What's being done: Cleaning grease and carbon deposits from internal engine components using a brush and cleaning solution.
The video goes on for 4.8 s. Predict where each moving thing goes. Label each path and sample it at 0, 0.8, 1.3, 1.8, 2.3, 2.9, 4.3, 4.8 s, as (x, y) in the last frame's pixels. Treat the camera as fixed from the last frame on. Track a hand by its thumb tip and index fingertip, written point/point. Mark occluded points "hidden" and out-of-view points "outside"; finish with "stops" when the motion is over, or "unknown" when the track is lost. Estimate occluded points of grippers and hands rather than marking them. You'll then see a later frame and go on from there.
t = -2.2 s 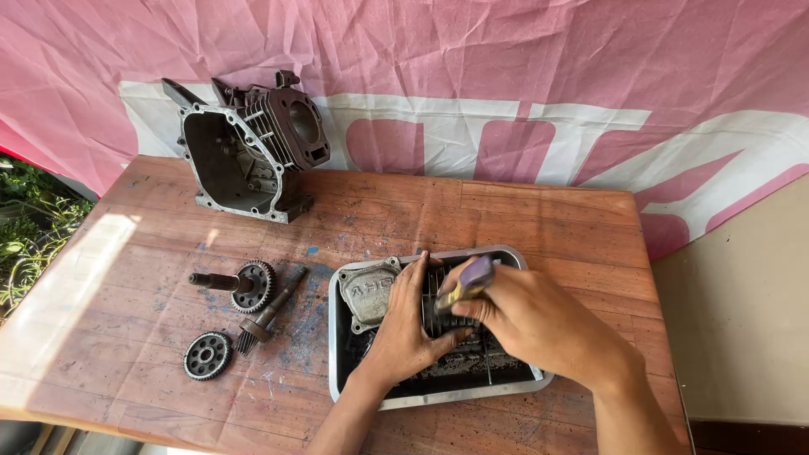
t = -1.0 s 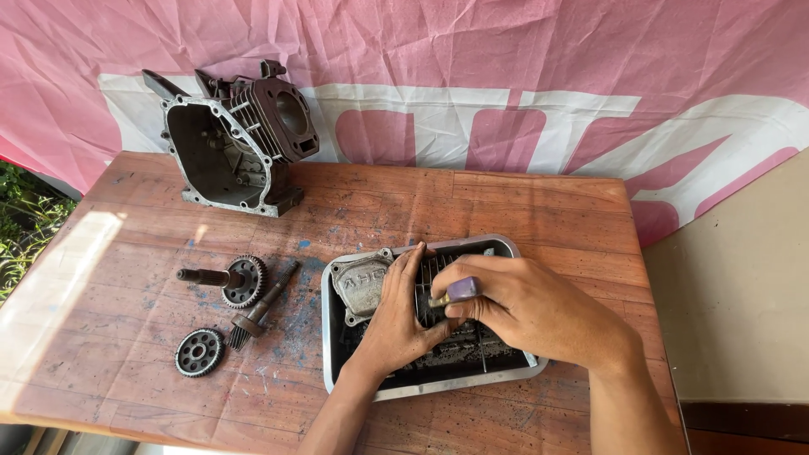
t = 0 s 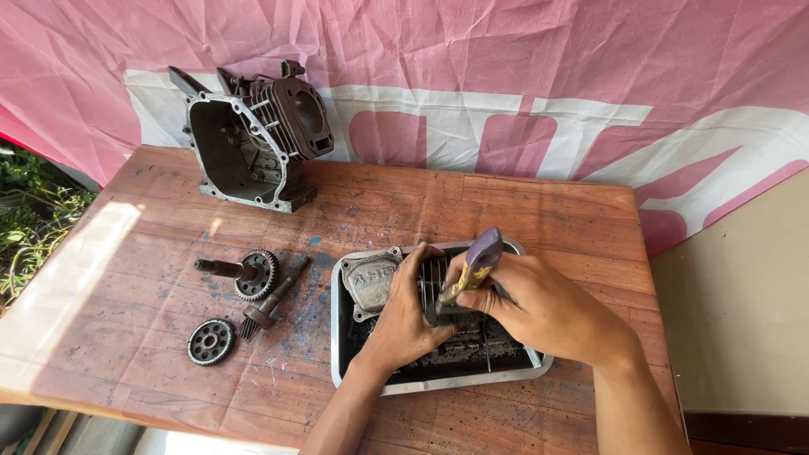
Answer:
paintbrush with purple and yellow handle: (466, 277) (462, 251) (463, 250) (465, 268) (464, 259) (459, 242) (462, 228) (457, 227)
left hand: (457, 323)/(425, 245) (465, 324)/(416, 242) (465, 324)/(419, 241) (463, 324)/(418, 247) (462, 323)/(416, 248) (464, 322)/(415, 246) (463, 321)/(404, 239) (463, 321)/(414, 243)
right hand: (459, 302)/(455, 289) (457, 267)/(452, 246) (461, 267)/(453, 245) (462, 283)/(441, 258) (454, 279)/(446, 251) (460, 265)/(458, 243) (457, 257)/(449, 223) (452, 255)/(446, 228)

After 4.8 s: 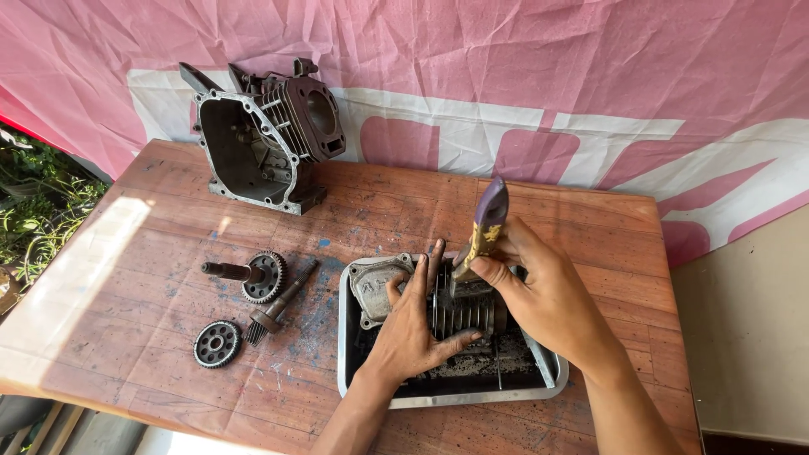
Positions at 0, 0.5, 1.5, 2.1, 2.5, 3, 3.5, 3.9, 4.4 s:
paintbrush with purple and yellow handle: (479, 241) (487, 238) (494, 250) (481, 249) (473, 270) (479, 265) (476, 256) (492, 246) (489, 239)
left hand: (477, 336)/(431, 253) (479, 337)/(429, 258) (476, 340)/(429, 265) (433, 302)/(439, 256) (478, 356)/(435, 261) (477, 341)/(433, 254) stops
right hand: (473, 271)/(468, 242) (480, 263)/(480, 240) (485, 272)/(483, 242) (476, 272)/(469, 246) (472, 298)/(468, 274) (476, 296)/(467, 266) (474, 282)/(468, 260) (487, 277)/(482, 250) (487, 259)/(483, 240)

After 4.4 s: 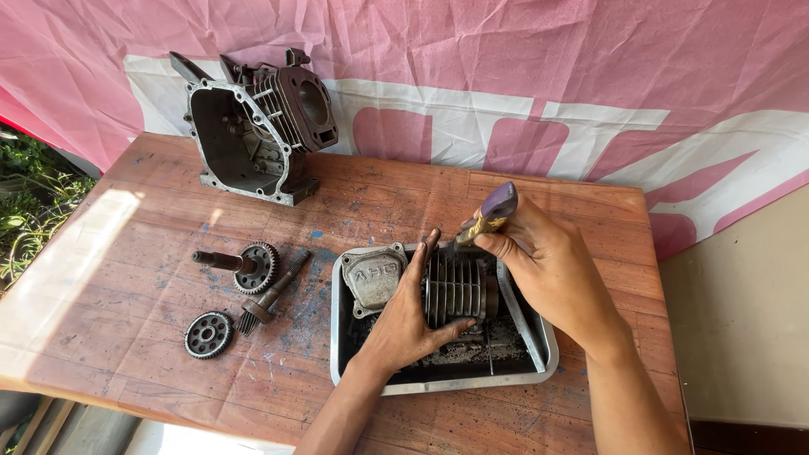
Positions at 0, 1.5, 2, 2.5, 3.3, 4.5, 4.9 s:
paintbrush with purple and yellow handle: (479, 224) (480, 213) (475, 216) (470, 223) (479, 215) (470, 268) (496, 256)
left hand: (470, 326)/(424, 240) (472, 327)/(430, 244) (473, 321)/(434, 253) (476, 322)/(436, 250) (473, 324)/(421, 235) stops
right hand: (477, 243)/(473, 225) (477, 235)/(470, 209) (478, 234)/(464, 192) (471, 241)/(455, 196) (482, 231)/(471, 188) (455, 298)/(459, 261) (481, 281)/(485, 243)

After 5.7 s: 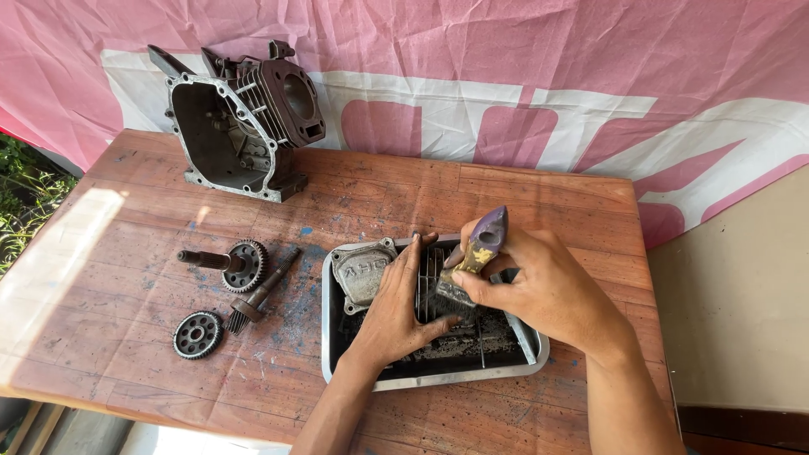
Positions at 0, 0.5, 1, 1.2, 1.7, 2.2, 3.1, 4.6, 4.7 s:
paintbrush with purple and yellow handle: (475, 257) (472, 262) (465, 280) (459, 303) (465, 314) (489, 266) (482, 281) (476, 288) (466, 301)
left hand: (455, 320)/(417, 239) (460, 320)/(417, 237) (458, 320)/(418, 237) (450, 320)/(413, 235) (449, 320)/(415, 237) (460, 318)/(415, 235) (450, 320)/(419, 237) (410, 310)/(423, 240) (413, 303)/(422, 238)
right hand: (461, 289)/(458, 251) (460, 288)/(458, 256) (462, 305)/(452, 275) (458, 325)/(444, 298) (467, 328)/(449, 311) (462, 278)/(476, 253) (458, 306)/(463, 289) (443, 305)/(449, 281) (439, 323)/(443, 304)

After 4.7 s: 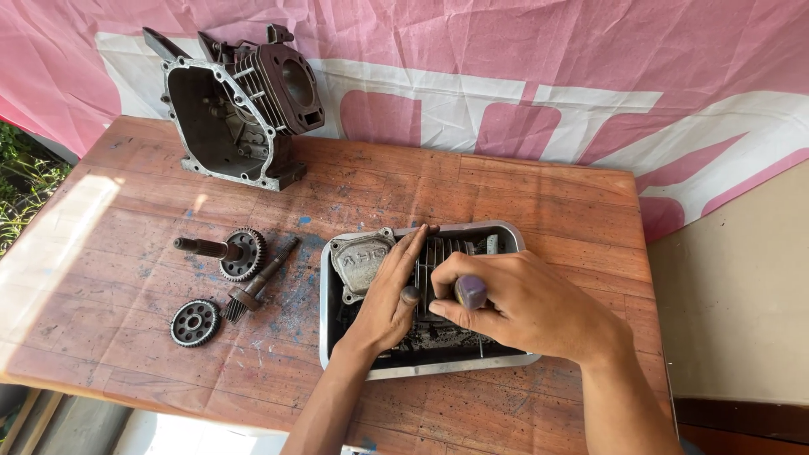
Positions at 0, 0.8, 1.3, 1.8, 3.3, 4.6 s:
paintbrush with purple and yellow handle: (466, 291) (516, 351) (512, 345) (490, 358) (462, 370) (468, 371)
left hand: (413, 292)/(423, 228) (421, 266)/(437, 237) (410, 274)/(430, 236) (410, 261)/(414, 226) (409, 271)/(424, 242) (406, 272)/(423, 241)
right hand: (439, 312)/(444, 293) (488, 341)/(496, 345) (497, 351)/(521, 364) (462, 358)/(482, 358) (443, 406)/(454, 391) (446, 404)/(464, 393)

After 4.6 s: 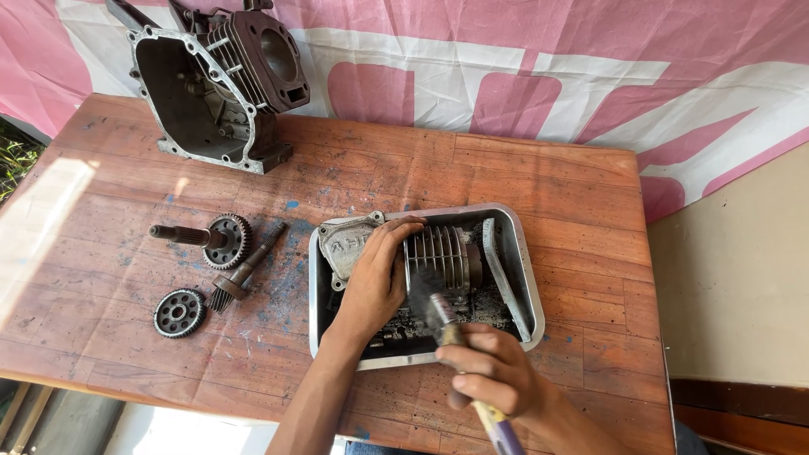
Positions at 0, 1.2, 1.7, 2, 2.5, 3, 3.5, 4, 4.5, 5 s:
paintbrush with purple and yellow handle: (465, 360) (531, 305) (519, 330) (474, 354) (475, 355) (523, 342) (496, 362) (482, 359) (489, 352) (502, 370)
right hand: (442, 394)/(461, 383) (507, 293)/(518, 276) (495, 324)/(502, 303) (446, 352)/(457, 339) (447, 357)/(458, 342) (503, 342)/(516, 319) (465, 352)/(478, 346) (457, 342)/(473, 345) (465, 343)/(480, 336) (471, 351)/(484, 350)

